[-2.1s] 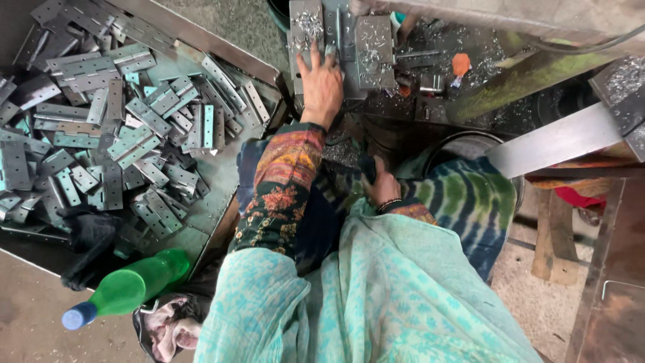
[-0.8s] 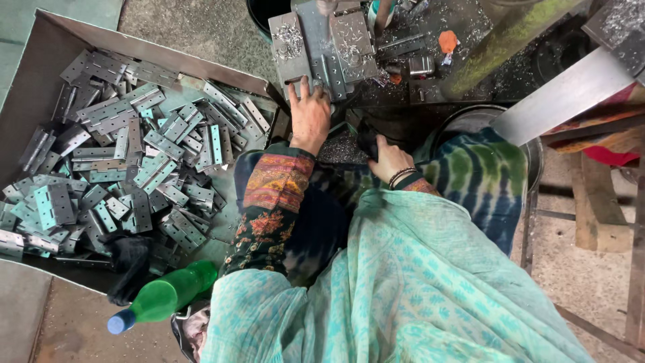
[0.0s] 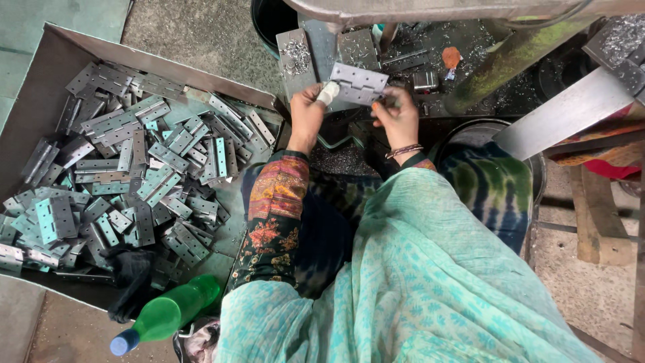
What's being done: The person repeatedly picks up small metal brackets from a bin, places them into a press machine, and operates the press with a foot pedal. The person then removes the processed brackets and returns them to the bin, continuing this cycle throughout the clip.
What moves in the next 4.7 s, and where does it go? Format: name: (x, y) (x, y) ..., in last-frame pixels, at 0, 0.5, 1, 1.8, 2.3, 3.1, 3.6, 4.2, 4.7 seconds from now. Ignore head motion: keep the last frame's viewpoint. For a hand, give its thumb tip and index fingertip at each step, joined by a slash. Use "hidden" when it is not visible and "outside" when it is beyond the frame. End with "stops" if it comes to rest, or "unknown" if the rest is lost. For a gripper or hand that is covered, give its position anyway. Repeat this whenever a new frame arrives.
steel hinge with holes: (358, 84) (332, 96) (328, 77) (325, 68) (321, 58) (321, 57) (323, 49) (318, 40) (316, 45)
press lever with black grip: (370, 144) (368, 146) (367, 147) (370, 170) (370, 162) (373, 167) (373, 165) (372, 170) (371, 162)
left hand: (336, 89)/(334, 84) (332, 98)/(318, 80) (329, 97)/(325, 93) (331, 89)/(321, 79) (325, 83)/(317, 75) (323, 96)/(320, 86) (326, 92)/(321, 83) (329, 79)/(323, 72) (276, 101)/(265, 91)
right hand: (375, 106)/(382, 92) (354, 119)/(348, 107) (370, 164)/(374, 140) (370, 184)/(379, 157) (372, 181)/(381, 154) (373, 183)/(382, 156) (372, 181)/(382, 155) (367, 180)/(379, 156) (369, 177)/(378, 149)

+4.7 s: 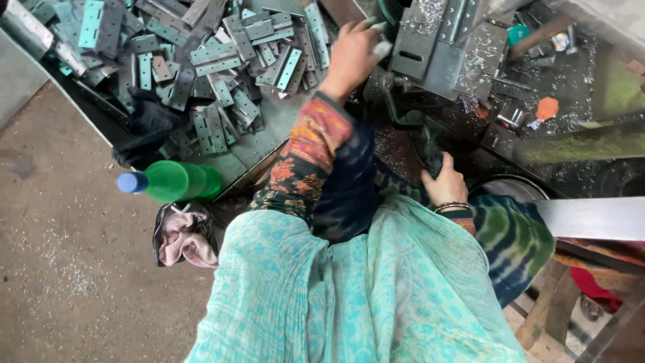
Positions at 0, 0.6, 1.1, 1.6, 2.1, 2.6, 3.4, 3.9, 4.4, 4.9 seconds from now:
steel hinge with holes: hidden (301, 69) (367, 22) (443, 66) (444, 54) (445, 46) (449, 39) (456, 27) (453, 23) (451, 24)
press lever with black grip: (431, 159) (433, 158) (431, 161) (433, 161) (430, 162) (416, 172) (421, 171) (421, 172) (426, 169) (427, 164)
left hand: (385, 50)/(379, 33) (294, 88)/(292, 71) (360, 44)/(362, 27) (428, 112)/(444, 95) (423, 92)/(441, 79) (425, 86)/(442, 73) (428, 69)/(429, 63) (432, 66)/(430, 57) (430, 65)/(434, 52) (424, 67)/(431, 52)
right hand: (422, 172)/(444, 151) (423, 170)/(444, 151) (422, 173)/(444, 152) (423, 177)/(448, 153) (420, 177)/(445, 157) (405, 180)/(428, 164) (414, 179)/(438, 159) (406, 183)/(430, 166) (417, 183)/(442, 162) (419, 183)/(443, 161)

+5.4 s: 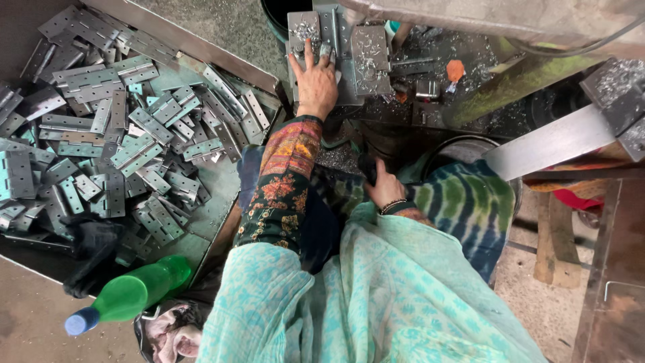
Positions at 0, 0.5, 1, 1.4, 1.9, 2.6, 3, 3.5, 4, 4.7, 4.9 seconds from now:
steel hinge with holes: (336, 33) (335, 44) (337, 42) (335, 34) (341, 85) (376, 80) (342, 92) (345, 75) (339, 62) (336, 51) (337, 48)
press lever with black grip: (368, 168) (371, 164) (367, 176) (369, 162) (371, 155) (374, 139) (374, 143) (373, 148) (369, 164) (368, 171) (367, 170)
left hand: (330, 77)/(331, 63) (338, 82)/(332, 76) (332, 76)/(330, 65) (334, 71)/(331, 57) (336, 107)/(337, 89) (348, 83)/(350, 75) (339, 91)/(330, 74) (343, 93)/(337, 84) (339, 85)/(334, 74) stops
right hand: (366, 183)/(380, 157) (369, 181)/(383, 153) (361, 184)/(375, 161) (368, 179)/(381, 151) (371, 174)/(384, 146) (384, 100)/(397, 83) (357, 117)/(354, 100) (373, 162)/(378, 138) (369, 181)/(378, 154) (363, 182)/(375, 158) (362, 181)/(376, 158)

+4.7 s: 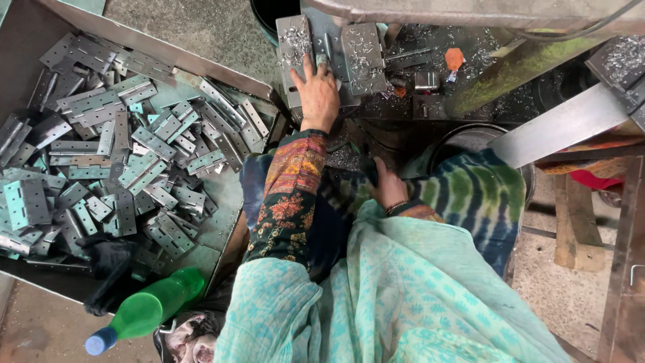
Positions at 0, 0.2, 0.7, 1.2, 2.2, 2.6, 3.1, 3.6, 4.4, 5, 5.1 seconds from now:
steel hinge with holes: (329, 52) (329, 50) (326, 40) (327, 38) (325, 28) stops
steel hinge with holes: hidden hidden hidden hidden hidden (237, 139) (247, 89) (334, 73) (332, 59) stops
press lever with black grip: (370, 169) (369, 169) (368, 169) (372, 163) (372, 155) (369, 154) (368, 153) (370, 154) (371, 165) stops
left hand: (328, 85)/(327, 76) (331, 83)/(328, 77) (328, 77)/(324, 69) (331, 84)/(328, 73) (256, 129)/(241, 113) (237, 152)/(216, 146) (239, 115)/(212, 89) (333, 104)/(328, 83) (334, 94)/(329, 87) (335, 83)/(331, 76) (334, 82)/(329, 75)
right hand: (365, 181)/(376, 156) (365, 180)/(377, 156) (365, 181)/(378, 156) (375, 181)/(385, 153) (368, 170)/(377, 142) (367, 169)/(376, 140) (367, 170)/(377, 141) (371, 172)/(381, 140) (366, 175)/(379, 150) (365, 178)/(377, 155) (367, 179)/(380, 155)

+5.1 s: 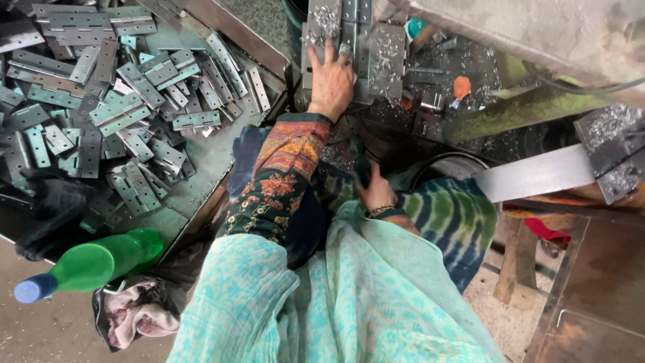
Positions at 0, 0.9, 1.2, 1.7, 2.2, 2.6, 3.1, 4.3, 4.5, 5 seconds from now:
steel hinge with holes: (354, 44) (356, 29) (359, 30) (353, 47) (354, 71) (369, 93) (357, 84) (357, 44) (355, 39) (356, 38)
press lever with black grip: (363, 170) (368, 162) (364, 171) (369, 158) (367, 158) (372, 155) hidden (368, 166) stops
left hand: (349, 74)/(346, 65) (353, 65)/(348, 54) (350, 64)/(350, 45) (350, 85)/(344, 71) (343, 98)/(345, 85) (350, 82)/(353, 70) (348, 82)/(346, 54) (350, 77)/(347, 68) stops
right hand: (356, 179)/(373, 158) (366, 178)/(379, 154) (354, 178)/(371, 161) (364, 174)/(381, 150) (362, 175)/(380, 149) (380, 130)/(391, 110) (366, 115)/(365, 97) (363, 185)/(380, 155) (358, 183)/(375, 159) (358, 177)/(376, 155)

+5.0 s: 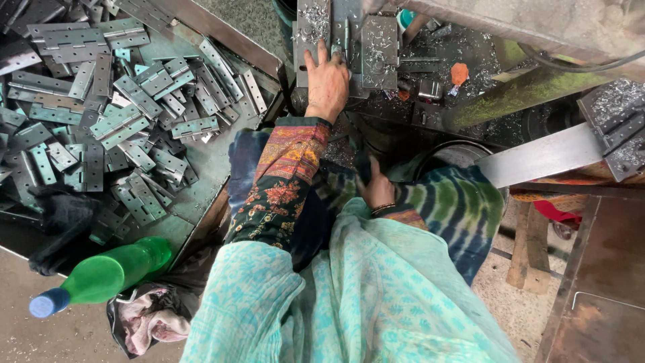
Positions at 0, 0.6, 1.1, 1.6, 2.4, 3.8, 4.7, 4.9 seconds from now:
steel hinge with holes: (347, 39) (349, 30) (347, 28) (351, 20) (344, 25) stops
steel hinge with holes: hidden hidden hidden hidden (210, 81) (351, 69) (344, 65) (343, 65)
left hand: (343, 76)/(339, 70) (341, 65)/(340, 55) (345, 76)/(339, 67) (350, 67)/(343, 57) (233, 96)/(210, 85) (348, 104)/(354, 87) (340, 94)/(349, 79) (335, 91)/(331, 80)

